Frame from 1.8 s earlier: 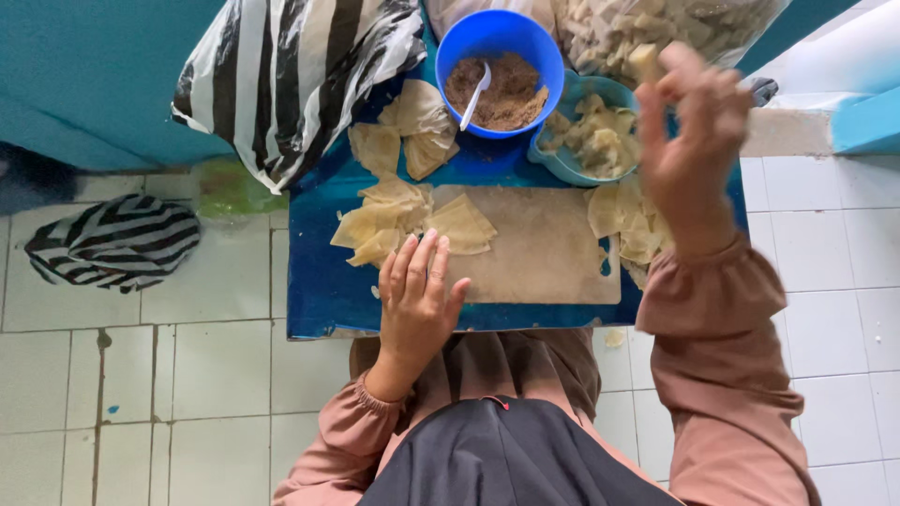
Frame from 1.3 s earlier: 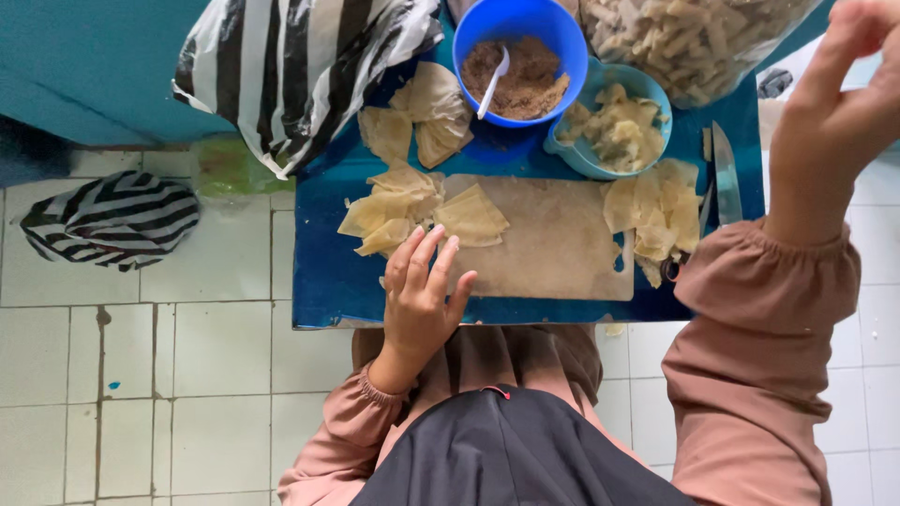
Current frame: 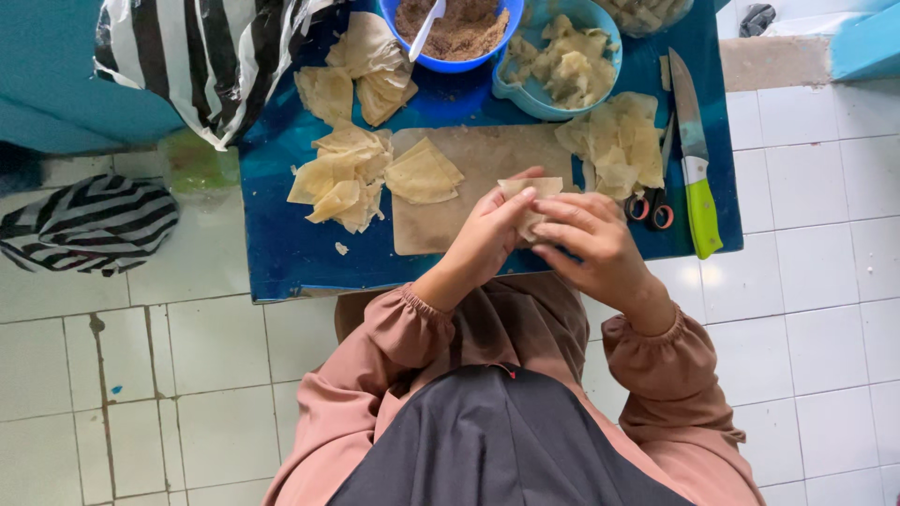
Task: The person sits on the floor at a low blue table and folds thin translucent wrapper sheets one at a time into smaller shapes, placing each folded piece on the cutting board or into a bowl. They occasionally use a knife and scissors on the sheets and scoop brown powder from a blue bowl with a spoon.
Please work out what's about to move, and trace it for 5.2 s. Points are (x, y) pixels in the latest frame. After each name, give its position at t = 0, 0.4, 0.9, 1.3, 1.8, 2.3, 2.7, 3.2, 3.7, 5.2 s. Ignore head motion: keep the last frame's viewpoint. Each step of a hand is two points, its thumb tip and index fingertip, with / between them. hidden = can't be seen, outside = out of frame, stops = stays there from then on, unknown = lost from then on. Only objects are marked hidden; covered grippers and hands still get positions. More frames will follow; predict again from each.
thin translucent wrapper sheet: (532, 201) (553, 224) (612, 200) (612, 200) (612, 200) (612, 200) hidden hidden hidden hidden
thin translucent wrapper sheet: hidden hidden hidden hidden hidden (638, 152) (577, 188) (549, 173) (540, 210) (525, 192)
left hand: (527, 190)/(547, 170) (545, 210)/(557, 178) (543, 218)/(548, 181) (538, 212)/(545, 179) (535, 211)/(540, 180) (561, 201)/(566, 164) (571, 180)/(572, 158) (548, 163)/(557, 153) (521, 195)/(517, 163) (510, 178)/(529, 158)
right hand: (549, 238)/(551, 224) (579, 206)/(579, 197) (599, 119)/(614, 108) (662, 125)/(661, 120) (598, 114)/(606, 110) (675, 128)/(660, 124) (590, 173)/(583, 155) (628, 158)/(641, 117) (564, 185)/(551, 176) (686, 159)/(687, 151)

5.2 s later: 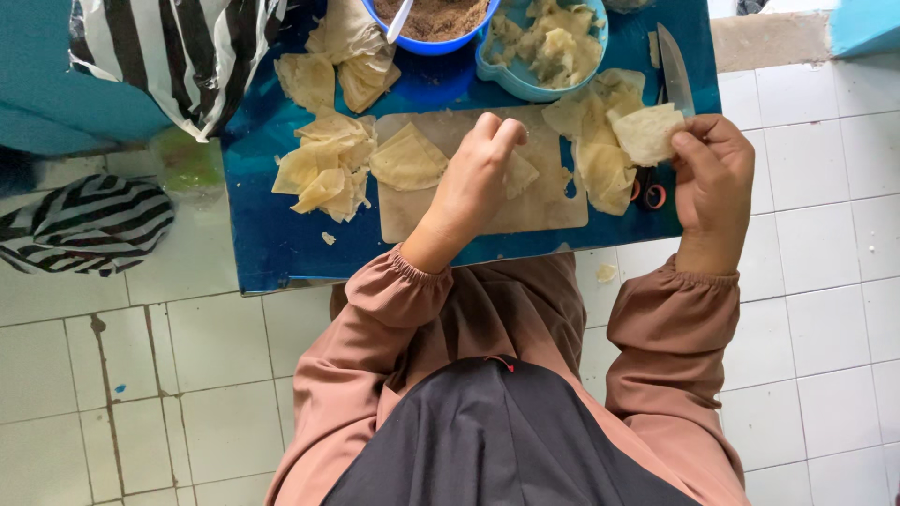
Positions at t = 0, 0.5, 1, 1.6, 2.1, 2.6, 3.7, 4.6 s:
thin translucent wrapper sheet: (516, 173) (498, 161) stops
thin translucent wrapper sheet: (647, 134) (567, 182) (488, 220) (411, 205) (395, 209) stops
thin translucent wrapper sheet: hidden hidden hidden hidden hidden (648, 160) (509, 199) (485, 193)
left hand: (501, 160)/(519, 138) (548, 165)/(568, 151) (477, 219)/(478, 200) (401, 191)/(386, 160) (459, 190)/(461, 173) (551, 210)/(563, 193) (511, 202)/(515, 190) (477, 186)/(484, 173)
right hand: (681, 135)/(682, 126) (578, 200)/(586, 185) (568, 182)/(565, 174) (577, 159)/(580, 149) (596, 165)/(602, 165) (685, 156)/(676, 147) (549, 202)/(544, 180) (608, 140)/(613, 130)

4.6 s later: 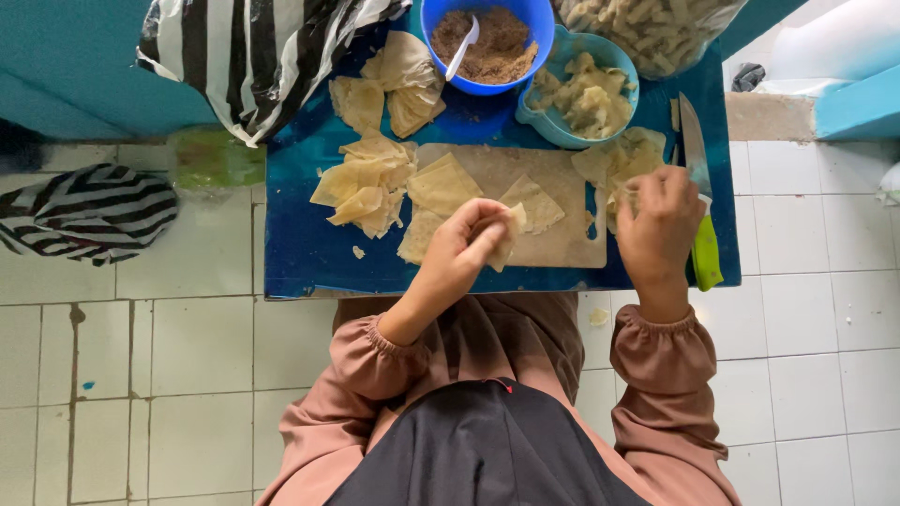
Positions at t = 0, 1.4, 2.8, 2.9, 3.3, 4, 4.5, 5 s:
white plastic spoon: (463, 46) (463, 46) (463, 46) (463, 46) (463, 46) (463, 46) (491, 6) (516, 9)
thin translucent wrapper sheet: (534, 204) (539, 212) (528, 224) (531, 223) (540, 216) (542, 212) (533, 208) (531, 207)
left hand: (500, 225)/(507, 213) (526, 214)/(504, 190) (511, 212)/(496, 200) (508, 210)/(497, 201) (510, 213)/(509, 201) (524, 218)/(514, 199) (519, 212)/(517, 195) (516, 212)/(516, 196)
right hand: (624, 196)/(630, 188) (599, 146)/(597, 133) (563, 207)/(528, 180) (564, 208)/(529, 177) (594, 177)/(593, 133) (473, 111)/(473, 55) outside outside

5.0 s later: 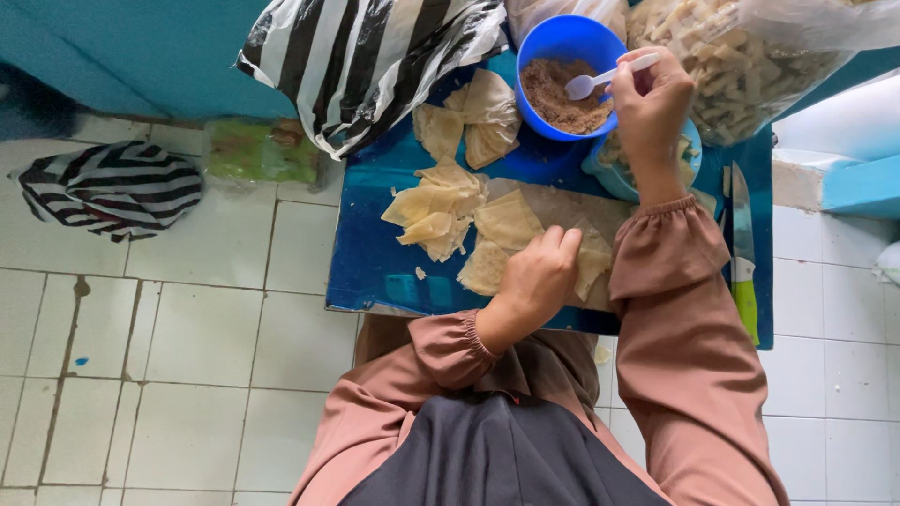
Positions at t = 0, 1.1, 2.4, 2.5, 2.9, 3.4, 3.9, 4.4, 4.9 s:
white plastic spoon: (607, 76) (632, 265) (537, 88) stops
left hand: (569, 259)/(572, 244) (561, 258)/(565, 236) (572, 280)/(592, 262) (574, 277)/(592, 261) (567, 265)/(571, 259) (572, 303)/(574, 264) (563, 266)/(571, 258) (567, 252)/(567, 245) (570, 252)/(569, 248)
right hand: (615, 28)/(612, 29) (679, 276)/(666, 268) (603, 261)/(613, 259) (600, 261)/(607, 260) (595, 260)/(599, 253) (588, 282)/(589, 263) (590, 278)/(589, 263) (587, 256)/(591, 251) (583, 248)/(587, 245)

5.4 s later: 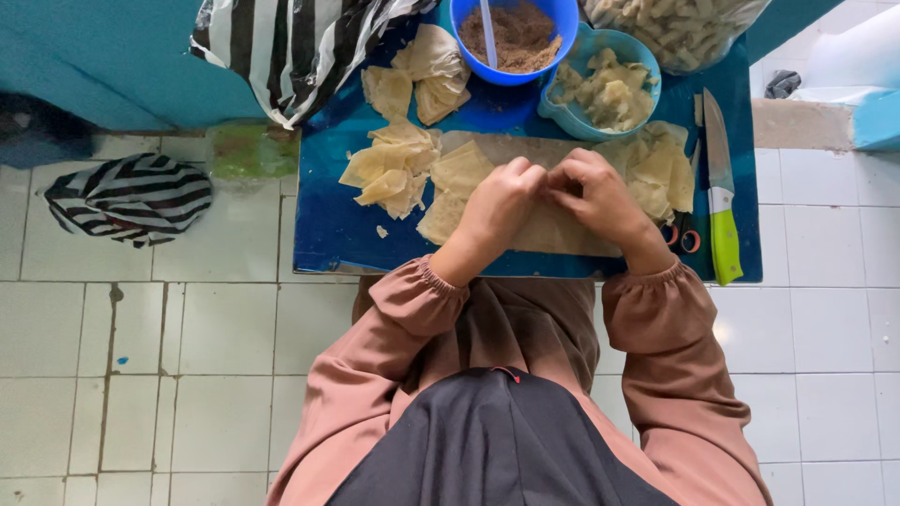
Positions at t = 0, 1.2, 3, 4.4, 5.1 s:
thin translucent wrapper sheet: hidden hidden hidden (620, 201) (575, 202)
left hand: (539, 186)/(543, 181) (531, 195)/(535, 174) (394, 205)/(365, 171) (595, 201)/(595, 171) (565, 215)/(578, 208)
right hand: (545, 192)/(547, 180) (556, 186)/(554, 173) outside (642, 208)/(648, 183) (590, 230)/(591, 212)

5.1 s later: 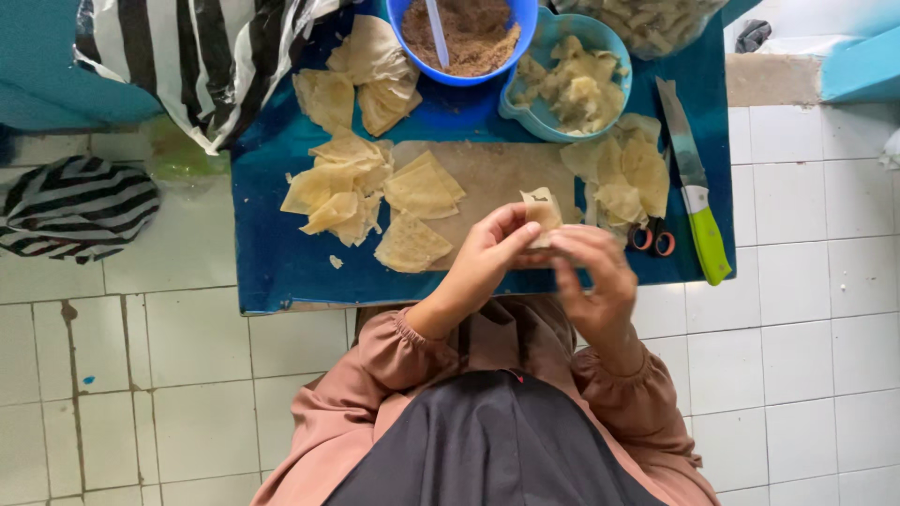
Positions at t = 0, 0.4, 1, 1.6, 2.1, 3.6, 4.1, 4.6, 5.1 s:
thin translucent wrapper sheet: (541, 215) (524, 229) (562, 196) stops
thin translucent wrapper sheet: hidden hidden hidden hidden (640, 180) (521, 223) (527, 218) (526, 219) (512, 225)
left hand: (533, 225)/(546, 215) (504, 239)/(508, 224) (497, 238)/(501, 215) (527, 234)/(533, 210) (593, 212)/(596, 170) (500, 223)/(493, 220) (502, 241)/(509, 222) (498, 249)/(505, 221) (486, 234)/(492, 213)
right hand: (558, 248)/(558, 230) (534, 228)/(539, 195) (630, 180)/(646, 167) (644, 183)/(651, 168) (653, 172)/(661, 166) (539, 223)/(548, 210) (579, 150)/(583, 127) (574, 174)/(563, 153) (551, 226)/(512, 188)

